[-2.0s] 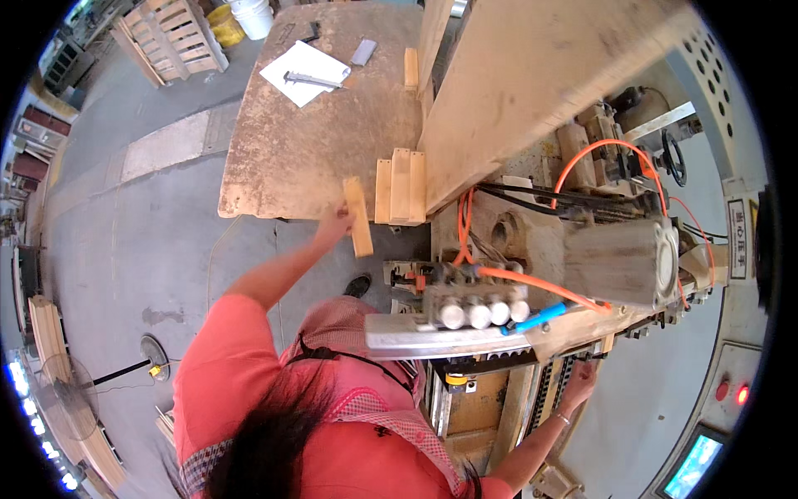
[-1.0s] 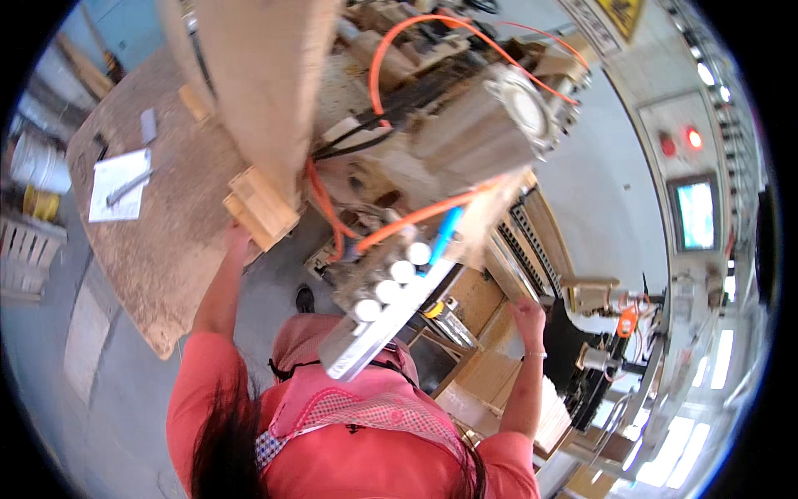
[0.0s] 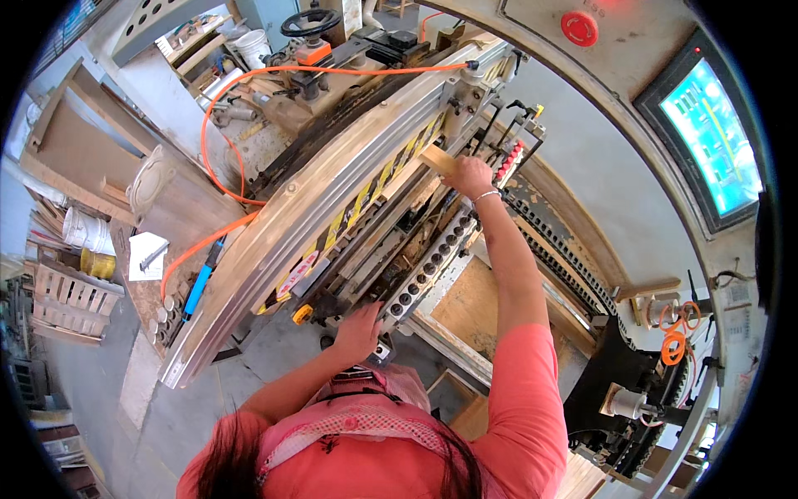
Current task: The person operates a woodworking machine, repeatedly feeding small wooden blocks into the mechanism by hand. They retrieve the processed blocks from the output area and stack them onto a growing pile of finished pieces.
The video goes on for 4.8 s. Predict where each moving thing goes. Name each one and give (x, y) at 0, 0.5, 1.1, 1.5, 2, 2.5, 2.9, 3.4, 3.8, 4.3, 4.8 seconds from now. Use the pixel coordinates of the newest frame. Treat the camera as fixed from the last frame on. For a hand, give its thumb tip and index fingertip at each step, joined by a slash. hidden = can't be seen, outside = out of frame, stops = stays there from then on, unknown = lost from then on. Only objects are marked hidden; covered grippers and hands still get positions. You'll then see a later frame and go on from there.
small wooden block: hidden hidden hidden hidden hidden hidden hidden outside outside outside (502, 367)
left hand: (379, 324)/(379, 303) (378, 325)/(375, 306) (376, 327)/(377, 305) (376, 328)/(376, 307) (375, 327)/(376, 307) (378, 321)/(383, 298) (383, 310)/(389, 286) (384, 305)/(391, 282) (383, 305)/(390, 281) (384, 308)/(391, 284) (386, 317)/(391, 292)
right hand: (445, 181)/(461, 169) (451, 177)/(466, 170) (449, 175)/(464, 169) (447, 175)/(463, 168) (447, 175)/(464, 169) (451, 178)/(467, 165) (410, 406)/(418, 406) outside outside outside (492, 392)/(512, 380)

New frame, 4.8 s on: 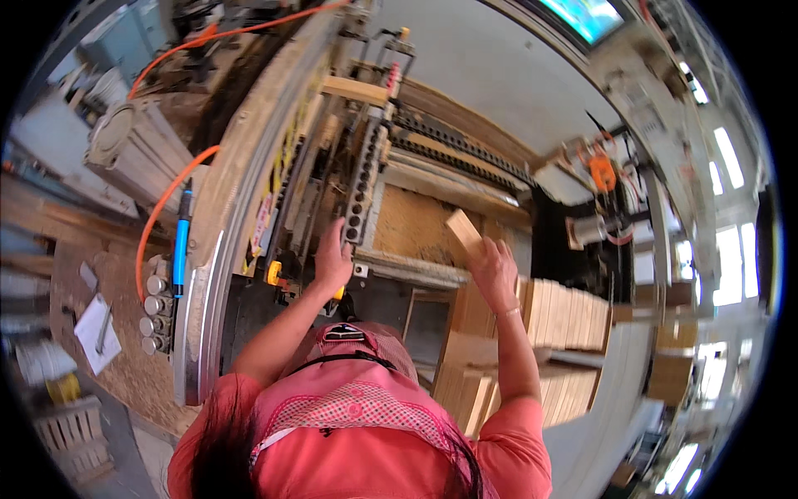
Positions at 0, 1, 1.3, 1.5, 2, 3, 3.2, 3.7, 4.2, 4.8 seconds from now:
small wooden block: (355, 90) (349, 98) (342, 159) (346, 178) (342, 223) (345, 215) (348, 213) (347, 212) (348, 210) (350, 204)
small wooden block: (469, 237) (356, 97) (356, 154) (353, 133) (346, 97) stops
left hand: (347, 245)/(340, 220) (347, 236)/(330, 214) (354, 177)/(346, 163) (345, 186)/(338, 176) (354, 234)/(345, 219) (357, 233)/(345, 211) (360, 234)/(348, 213) (356, 235)/(345, 215) (355, 233)/(345, 213) (357, 230)/(350, 219)
right hand: (473, 261)/(484, 242) (369, 112)/(374, 99) (377, 167)/(371, 150) (376, 149)/(373, 134) (354, 110)/(361, 98) (348, 108)/(361, 95) stops

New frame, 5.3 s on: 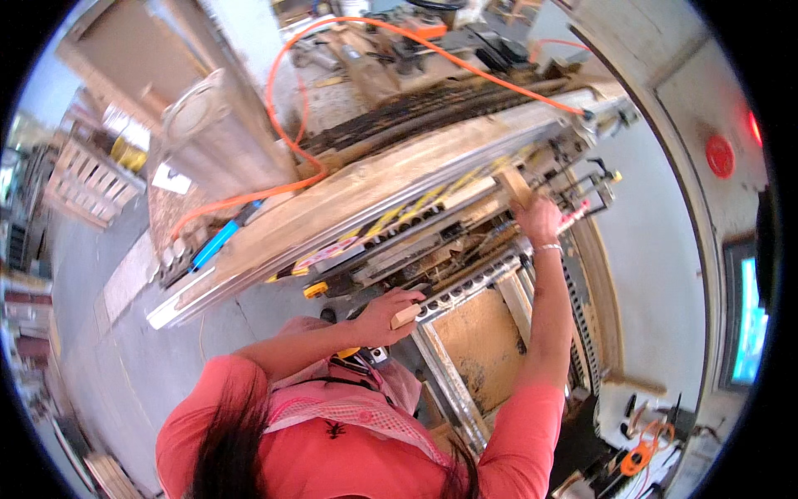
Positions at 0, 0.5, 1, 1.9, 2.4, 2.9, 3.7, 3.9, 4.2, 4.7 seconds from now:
small wooden block: (404, 317) (284, 335) (231, 254) (260, 222) (245, 215) hidden hidden hidden hidden hidden
small wooden block: (520, 193) (522, 196) (528, 216) (528, 212) (529, 209) (522, 199) (512, 199) stops
left hand: (413, 322)/(416, 310) (304, 318)/(306, 311) (244, 249)/(245, 242) (264, 218)/(264, 216) (301, 304)/(306, 299) (390, 328)/(403, 305) stops
right hand: (513, 203)/(531, 202) (518, 199)/(538, 200) (526, 218)/(543, 204) (502, 374)/(513, 378) (521, 298)/(534, 296) (520, 216)/(537, 202) (511, 217)/(523, 213) stops

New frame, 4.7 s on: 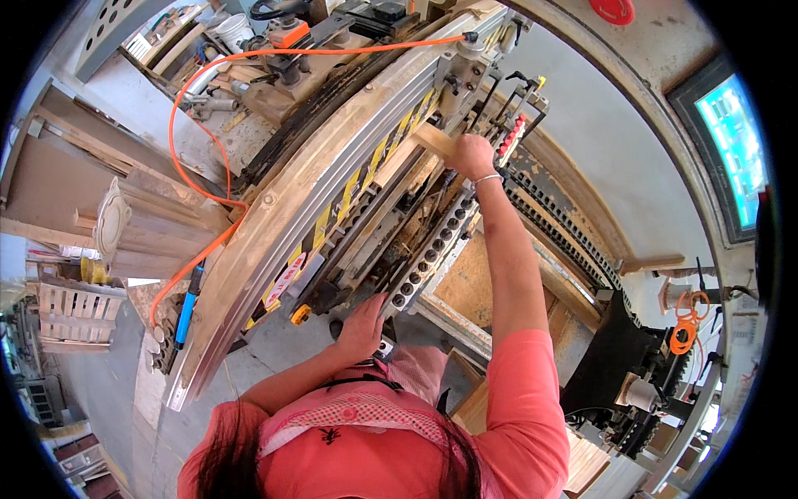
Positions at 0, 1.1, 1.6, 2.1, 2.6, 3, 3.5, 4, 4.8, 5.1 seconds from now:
small wooden block: hidden hidden hidden hidden hidden (463, 498) (465, 496) (515, 374) (446, 141) (462, 148)
left hand: (381, 319)/(383, 294) (378, 321)/(381, 294) (376, 319)/(380, 293) (376, 307)/(382, 281) (383, 297)/(396, 277) (385, 294)/(399, 275) (384, 298)/(399, 279) (383, 307)/(396, 286) (377, 322)/(383, 293) (386, 316)/(380, 283)
right hand: (450, 162)/(461, 154) (446, 160)/(459, 152) (444, 160)/(455, 151) (447, 193)/(467, 177) (426, 465)/(434, 467) outside outside (504, 398)/(523, 388) (449, 159)/(462, 150) (467, 166)/(477, 156)

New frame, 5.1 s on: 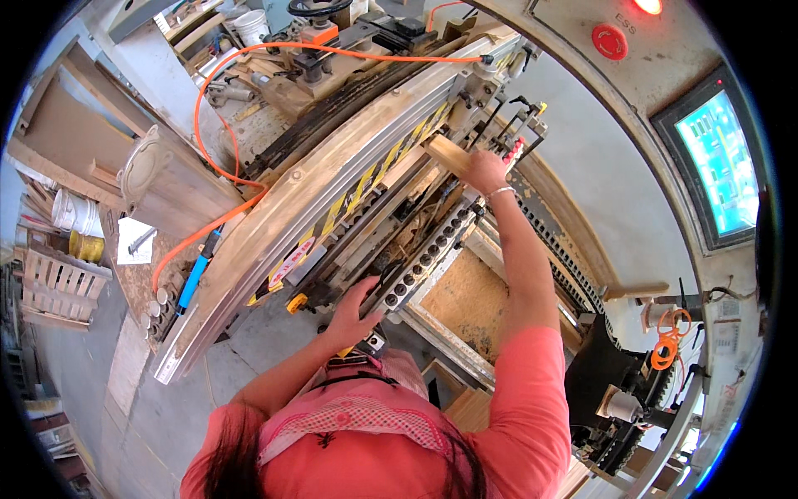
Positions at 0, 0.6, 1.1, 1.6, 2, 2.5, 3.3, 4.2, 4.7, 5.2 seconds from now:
small wooden block: (451, 163) (393, 289) (375, 307) (378, 309) (377, 310) (378, 309) (377, 312) stops
small wooden block: (459, 161) (422, 261) (455, 156) (444, 156) stops
left hand: (377, 313)/(374, 280) (409, 298)/(407, 272) (387, 311)/(386, 304) (389, 314)/(386, 307) (387, 315)/(386, 308) (389, 314)/(386, 308) (388, 315)/(385, 308) stops
right hand: (463, 177)/(473, 169) (433, 293)/(445, 276) (459, 179)/(471, 167) (446, 172)/(460, 163) (444, 172)/(460, 165) stops

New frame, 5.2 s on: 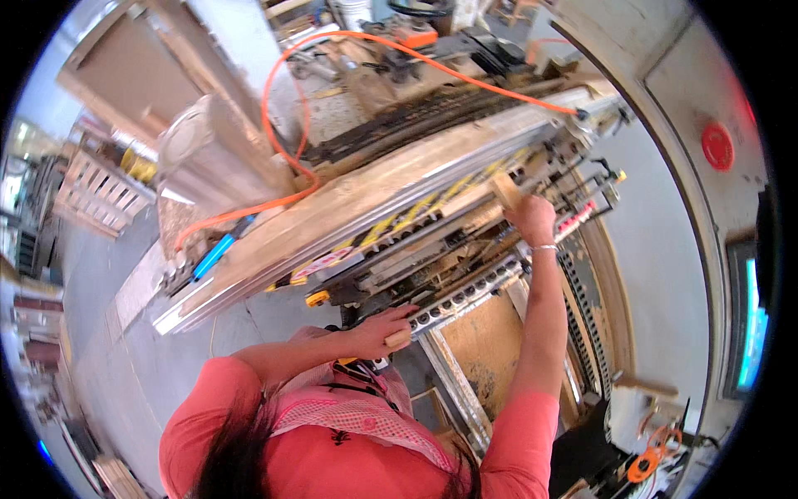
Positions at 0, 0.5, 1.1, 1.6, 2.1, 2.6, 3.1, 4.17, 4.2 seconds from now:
small wooden block: (397, 338) (343, 345) (260, 251) (283, 231) (268, 229) hidden hidden hidden hidden
small wooden block: (512, 198) (515, 201) hidden hidden (530, 223) (518, 208) (515, 202) (522, 200) (522, 200)
left hand: (405, 345)/(407, 336) (355, 351)/(362, 330) (253, 248)/(252, 239) (274, 227)/(275, 223) (268, 241)/(261, 234) (374, 340)/(378, 320) (391, 335)/(396, 315) stops
right hand: (505, 210)/(523, 210) (512, 210)/(530, 204) (525, 289)/(541, 281) (516, 370)/(529, 360) (516, 331)/(528, 334) (516, 223)/(536, 210) (513, 218)/(530, 213) stops

